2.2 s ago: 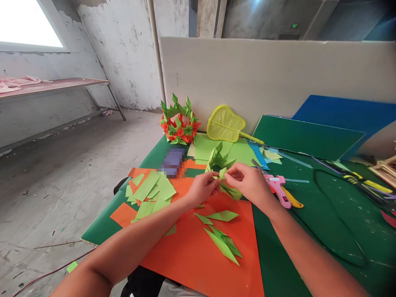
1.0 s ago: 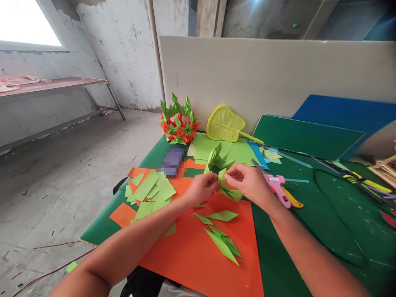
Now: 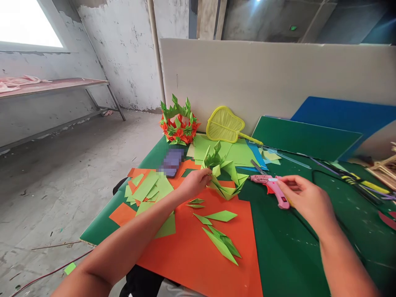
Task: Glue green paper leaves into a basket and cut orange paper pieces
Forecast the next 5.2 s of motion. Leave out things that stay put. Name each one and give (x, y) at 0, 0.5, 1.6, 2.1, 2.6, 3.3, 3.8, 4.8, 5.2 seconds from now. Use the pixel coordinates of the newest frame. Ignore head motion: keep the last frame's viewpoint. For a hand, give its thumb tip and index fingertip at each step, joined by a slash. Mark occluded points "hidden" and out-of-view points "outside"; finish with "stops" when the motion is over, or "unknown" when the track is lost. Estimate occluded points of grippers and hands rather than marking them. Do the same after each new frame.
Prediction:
pink glue gun: (272, 186) (271, 183) (257, 186) (255, 188) (256, 187) (258, 188) (259, 188) (270, 189) (261, 193)
small folded green paper leaf: (196, 201) (196, 201) (216, 193) (218, 194) (217, 192) (216, 189) (217, 189) (216, 185) (219, 190)
left hand: (209, 177)/(210, 182) (199, 184)/(202, 184) (220, 183)/(216, 192) (221, 184)/(216, 192) (220, 183)/(217, 190) (219, 180)/(215, 188) (218, 179)/(214, 186) (217, 178)/(217, 182) (220, 185)/(215, 182)
right hand: (279, 184)/(283, 186) (272, 195)/(279, 195) (252, 198)/(255, 187) (250, 199)/(254, 195) (254, 199)/(258, 200) (258, 200)/(256, 197) (259, 200)/(256, 195) (271, 194)/(275, 202) (260, 188)/(261, 193)

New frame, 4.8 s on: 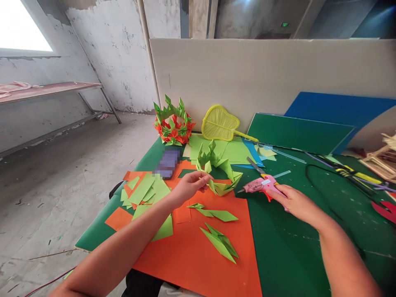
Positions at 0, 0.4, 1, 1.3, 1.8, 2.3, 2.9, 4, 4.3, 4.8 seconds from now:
green paper basket: (218, 171) (218, 171) (218, 171) (215, 170) (212, 168) (212, 167) (211, 167) (211, 167) (210, 167) (215, 164)
pink glue gun: (265, 186) (256, 191) (260, 191) (262, 192) (265, 193) stops
small folded green paper leaf: (211, 185) (214, 190) (214, 184) (219, 176) (213, 181) stops
left hand: (212, 177)/(212, 182) (215, 184)/(210, 182) (211, 180)/(210, 182) (209, 187)/(204, 189) (213, 188)/(206, 191) (212, 187)/(207, 190) (212, 187)/(207, 190) (212, 187)/(207, 189) (211, 187)/(207, 189) (209, 182)/(207, 185)
right hand: (267, 191)/(271, 199) (255, 186)/(256, 190) (217, 177)/(217, 179) (223, 171)/(224, 174) (218, 177)/(218, 180) (215, 179)/(216, 182) (214, 179)/(215, 182) (215, 178)/(216, 181) (215, 179)/(217, 182) (214, 177)/(215, 179)

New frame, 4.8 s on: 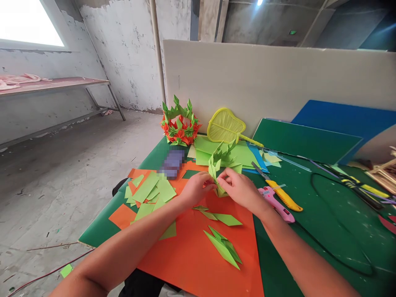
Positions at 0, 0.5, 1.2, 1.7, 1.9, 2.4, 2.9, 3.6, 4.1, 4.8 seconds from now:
green paper basket: (223, 167) (229, 162) (220, 163) stops
pink glue gun: (272, 199) (272, 199) (272, 199) (266, 198) (267, 196) (265, 191) (253, 186) (253, 185) (255, 184) (257, 186)
large folded green paper leaf: (227, 219) (227, 219) (227, 219) (227, 219) (229, 219) (220, 195) (219, 194) (219, 195) (218, 191) (217, 188)
left hand: (215, 185)/(212, 187) (215, 180)/(214, 182) (207, 180)/(204, 172) (220, 212)/(219, 207) (229, 226)/(235, 214) (226, 195)/(218, 199) (224, 187)/(215, 190) (223, 186)/(214, 190) (222, 185)/(211, 187) (221, 181)/(209, 184)
right hand: (220, 179)/(221, 182) (221, 185)/(219, 177) (223, 179)/(222, 160) (270, 198)/(276, 198) (271, 207)/(273, 202) (267, 198)/(271, 194) (248, 196)/(256, 194) (251, 193)/(255, 194) (253, 194)/(258, 195) (256, 194)/(261, 198)

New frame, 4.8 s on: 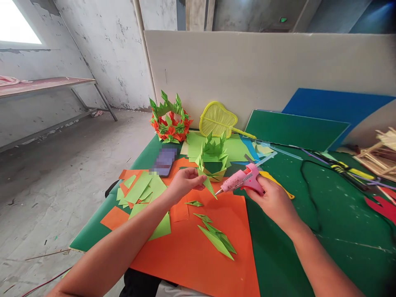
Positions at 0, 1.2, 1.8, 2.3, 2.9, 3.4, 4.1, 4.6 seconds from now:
pink glue gun: (245, 179) (228, 190) stops
large folded green paper leaf: (208, 183) (210, 180) (213, 159) (207, 162) stops
left hand: (210, 176)/(200, 180) (209, 175)/(206, 176) (203, 170)/(200, 168) (204, 173)/(202, 172) stops
right hand: (246, 186)/(251, 190) (221, 171)/(216, 170) (218, 156)/(218, 158) (211, 160)/(213, 164) (209, 164)/(211, 167) (209, 165)/(213, 167) stops

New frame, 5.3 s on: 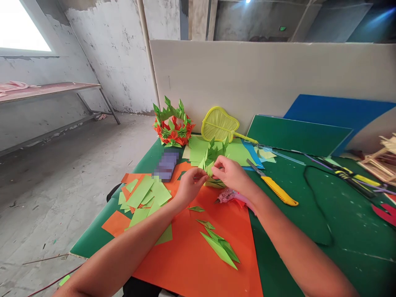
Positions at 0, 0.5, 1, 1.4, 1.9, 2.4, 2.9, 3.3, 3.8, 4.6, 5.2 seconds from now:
green paper basket: (216, 164) (216, 164) (221, 163) (222, 165) (224, 168) stops
pink glue gun: (232, 196) (232, 196) (232, 196) (232, 196) (237, 196) (241, 192) (249, 182) (248, 182) (248, 182) (249, 181) (252, 182)
small folded green paper leaf: (197, 210) (197, 210) (197, 210) (197, 210) (197, 210) (204, 201) (212, 192) (214, 194) (215, 195) (212, 190) (214, 190)
left hand: (208, 177)/(206, 178) (207, 179)/(206, 177) (206, 179)/(205, 176) (202, 177)/(204, 174) (200, 208)/(202, 201) (197, 203)/(205, 202) (213, 185)/(205, 186) (215, 185)/(206, 187) (215, 185)/(206, 187) (212, 182)/(203, 184) (212, 181)/(205, 184)
right hand: (212, 170)/(216, 171) (212, 169)/(217, 171) (211, 168)/(216, 170) (212, 166)/(214, 167) (247, 203)/(253, 201) (255, 203)/(257, 203) (252, 197)/(249, 186) (246, 194)/(249, 189) (248, 193)/(251, 193) (252, 192)/(253, 192) (253, 195)/(259, 195)

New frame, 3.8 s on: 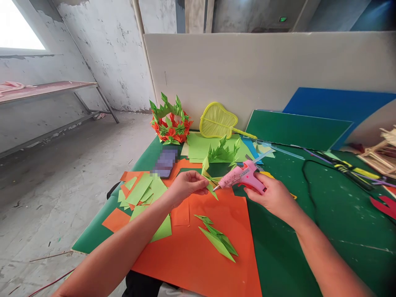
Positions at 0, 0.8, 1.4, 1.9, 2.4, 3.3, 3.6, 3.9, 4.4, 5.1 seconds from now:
pink glue gun: (244, 177) (245, 176) (249, 177) (238, 190) (229, 193) stops
small folded green paper leaf: (212, 191) (209, 186) (211, 186) (208, 186) (214, 190) (214, 180) (217, 170) (212, 176) stops
right hand: (245, 188)/(249, 188) (249, 187)/(250, 187) (250, 189)/(256, 190) (242, 198)/(248, 192) (214, 183)/(213, 186) (218, 174)/(219, 176) (222, 167)/(221, 169) (216, 173)/(216, 174) (213, 175)/(214, 177) (212, 176)/(215, 177)

